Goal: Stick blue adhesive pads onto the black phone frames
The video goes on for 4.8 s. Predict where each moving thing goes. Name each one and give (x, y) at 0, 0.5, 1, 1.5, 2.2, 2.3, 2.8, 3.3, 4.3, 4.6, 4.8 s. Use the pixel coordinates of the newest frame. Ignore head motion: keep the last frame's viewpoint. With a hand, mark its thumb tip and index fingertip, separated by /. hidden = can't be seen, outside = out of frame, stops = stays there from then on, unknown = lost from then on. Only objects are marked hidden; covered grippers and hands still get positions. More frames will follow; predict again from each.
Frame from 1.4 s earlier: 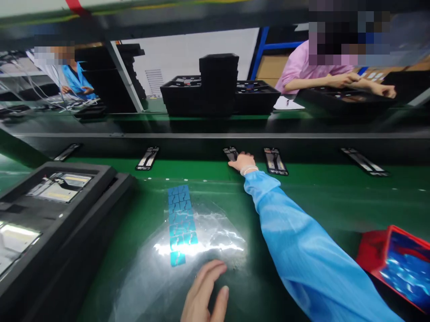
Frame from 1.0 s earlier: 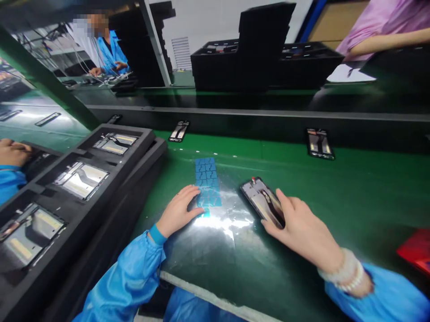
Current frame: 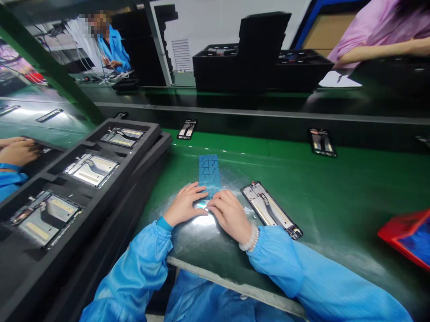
black phone frame: (271, 210) (271, 210) (271, 210) (269, 209) (257, 253) (257, 253) (258, 253) (258, 254) (260, 256) stops
blue adhesive pad: (208, 205) (244, 226) (248, 226) (251, 225) (255, 225) stops
left hand: (208, 213)/(209, 195) (245, 223)/(245, 225) (251, 219)/(249, 226) (252, 217)/(238, 200) (260, 229)/(253, 210) (257, 228)/(251, 209) (258, 228)/(253, 210) (258, 228)/(252, 210) (261, 230)/(253, 213) (264, 232)/(254, 214) (265, 232)/(255, 214)
right hand: (211, 204)/(210, 207) (251, 219)/(242, 213) (255, 232)/(252, 228) (273, 224)/(285, 207) (271, 226)/(270, 233) (268, 224)/(268, 233) (268, 223)/(269, 234) (268, 223)/(268, 233) (270, 226)/(271, 236) stops

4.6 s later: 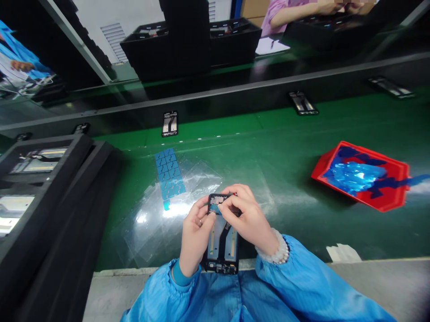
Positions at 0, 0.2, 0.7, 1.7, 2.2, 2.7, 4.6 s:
black phone frame: (222, 234) (222, 235) (222, 235) (226, 232) (226, 232) (222, 234) (213, 226)
left hand: (217, 212)/(210, 197) (217, 212)/(211, 197) (218, 209)/(211, 199) (217, 211)/(206, 204) (211, 210)/(207, 199) (208, 210)/(206, 198) (209, 208)/(202, 192)
right hand: (223, 204)/(225, 214) (223, 204)/(226, 214) (224, 205)/(226, 213) (237, 207)/(242, 205) (222, 206)/(228, 190) (220, 209)/(222, 193) (398, 156)/(382, 159)

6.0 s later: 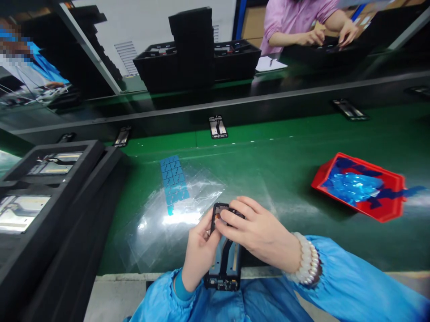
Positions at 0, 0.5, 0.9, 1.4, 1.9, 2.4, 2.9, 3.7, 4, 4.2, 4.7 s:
black phone frame: (226, 247) (223, 236) (226, 238) (207, 159) (228, 123) (216, 129) stops
black phone frame: (218, 127) (218, 127) (218, 127) (218, 127) (218, 127) (227, 199) (232, 201) (232, 201) (232, 201) (235, 202) (221, 237)
blue adhesive pad: hidden hidden hidden hidden hidden (169, 208) (168, 209) (198, 218) (206, 223) (216, 220) (238, 215)
left hand: (223, 225)/(220, 206) (218, 220)/(213, 203) (220, 224)/(215, 205) (205, 212)/(191, 191) unknown
right hand: (228, 228)/(219, 223) (232, 212)/(230, 199) (227, 210)/(226, 195) (213, 159)/(210, 158) (223, 126)/(236, 119) (235, 213)/(241, 187) (171, 209)/(172, 209) (204, 220)/(198, 222) (216, 227)/(207, 227) (232, 219)/(237, 195) (242, 219)/(238, 221)

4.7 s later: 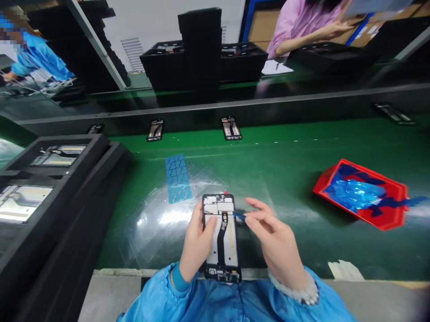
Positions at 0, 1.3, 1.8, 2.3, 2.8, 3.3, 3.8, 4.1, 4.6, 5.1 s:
black phone frame: (221, 237) (228, 238) (230, 239) (230, 241) (228, 241) (228, 240) (227, 240) (229, 237) (230, 237) (230, 241)
blue adhesive pad: (239, 216) (218, 216) (220, 219) (219, 219) (219, 220) (217, 219) (216, 219) (217, 217) (220, 217) (222, 218)
left hand: (215, 215)/(211, 199) (216, 220)/(219, 206) (218, 215)/(220, 212) (216, 216)/(219, 213) (216, 217)/(217, 215) (213, 219)/(217, 211) (213, 221)/(214, 211) (218, 220)/(216, 211) (215, 218)/(214, 206) (215, 216)/(218, 204)
right hand: (243, 220)/(239, 221) (225, 214)/(223, 221) (228, 217)/(224, 222) (230, 217)/(225, 219) (229, 219)/(224, 220) (230, 218)/(226, 219) (230, 219)/(225, 220) (229, 218)/(227, 219) (230, 213)/(245, 183) (233, 214)/(231, 201)

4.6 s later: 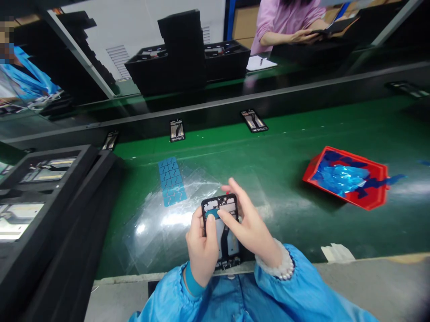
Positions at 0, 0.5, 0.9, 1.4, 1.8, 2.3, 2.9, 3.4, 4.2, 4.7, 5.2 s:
black phone frame: (222, 233) (223, 236) (222, 236) (223, 237) (223, 239) (218, 240) (219, 239) (213, 230) (221, 235) (221, 248) (220, 249)
left hand: (208, 215)/(207, 205) (208, 214)/(211, 202) (211, 216)/(209, 200) (207, 223)/(207, 200) (211, 223)/(213, 199) (208, 215)/(209, 198) (210, 221)/(208, 200) (198, 212)/(198, 197) (209, 220)/(211, 204) (207, 218)/(209, 203) (207, 222)/(209, 205)
right hand: (221, 210)/(233, 179) (224, 210)/(222, 197) (226, 213)/(219, 198) (225, 216)/(225, 209) (224, 215)/(226, 210) (224, 206)/(221, 199) (214, 215)/(213, 217) unknown

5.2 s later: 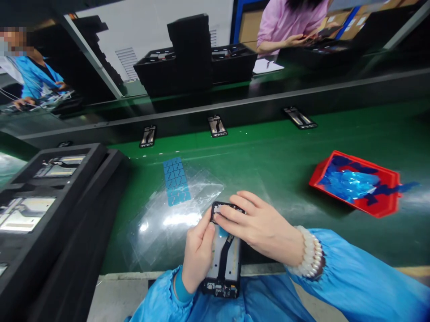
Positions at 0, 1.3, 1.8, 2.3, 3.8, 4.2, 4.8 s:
black phone frame: (224, 250) (233, 223) (269, 106) (271, 117) stops
black phone frame: (217, 126) (217, 126) (217, 126) (220, 119) (241, 191) stops
blue adhesive pad: hidden hidden hidden hidden (182, 196) (201, 208) (207, 212)
left hand: (211, 222)/(213, 206) (208, 206)/(202, 195) unknown
right hand: (228, 224)/(219, 220) (248, 232)/(245, 211) (269, 112)/(274, 111) (221, 128)/(233, 123) (187, 195)/(187, 197) (201, 200)/(202, 207) (209, 214)/(213, 224)

